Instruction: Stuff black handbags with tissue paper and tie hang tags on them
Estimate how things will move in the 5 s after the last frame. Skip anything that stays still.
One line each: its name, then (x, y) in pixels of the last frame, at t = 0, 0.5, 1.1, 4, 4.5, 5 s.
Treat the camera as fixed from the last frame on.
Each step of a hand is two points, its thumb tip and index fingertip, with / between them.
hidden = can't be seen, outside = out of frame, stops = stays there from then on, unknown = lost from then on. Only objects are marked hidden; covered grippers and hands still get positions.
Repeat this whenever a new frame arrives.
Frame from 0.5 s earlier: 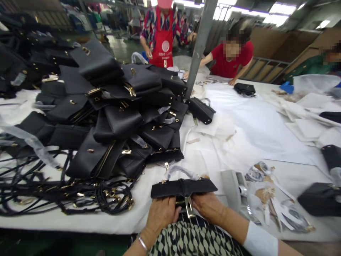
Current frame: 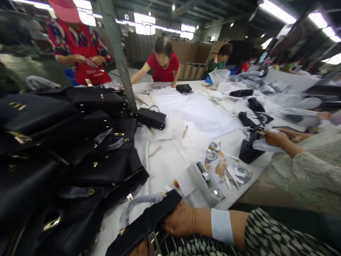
black handbag with gold clasp: (147, 228) (147, 221) (150, 229) hidden hidden outside
white tissue paper sheet: (194, 114) (194, 114) (194, 114) (197, 104) (208, 96) (213, 103)
right hand: (162, 228)/(160, 221) (162, 231)/(154, 217) (162, 226)/(160, 217) (209, 117)/(208, 118) (212, 51)/(212, 55) unknown

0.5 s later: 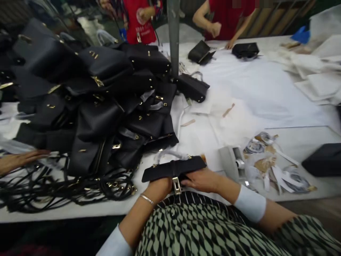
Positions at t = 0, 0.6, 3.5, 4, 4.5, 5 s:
black handbag with gold clasp: (174, 174) (175, 180) hidden hidden (141, 196) (141, 196)
white tissue paper sheet: (256, 89) (256, 89) (266, 73) (313, 49) outside hidden
right hand: (184, 187)/(180, 174) (185, 183)/(184, 177) (278, 97)/(274, 99) outside unknown

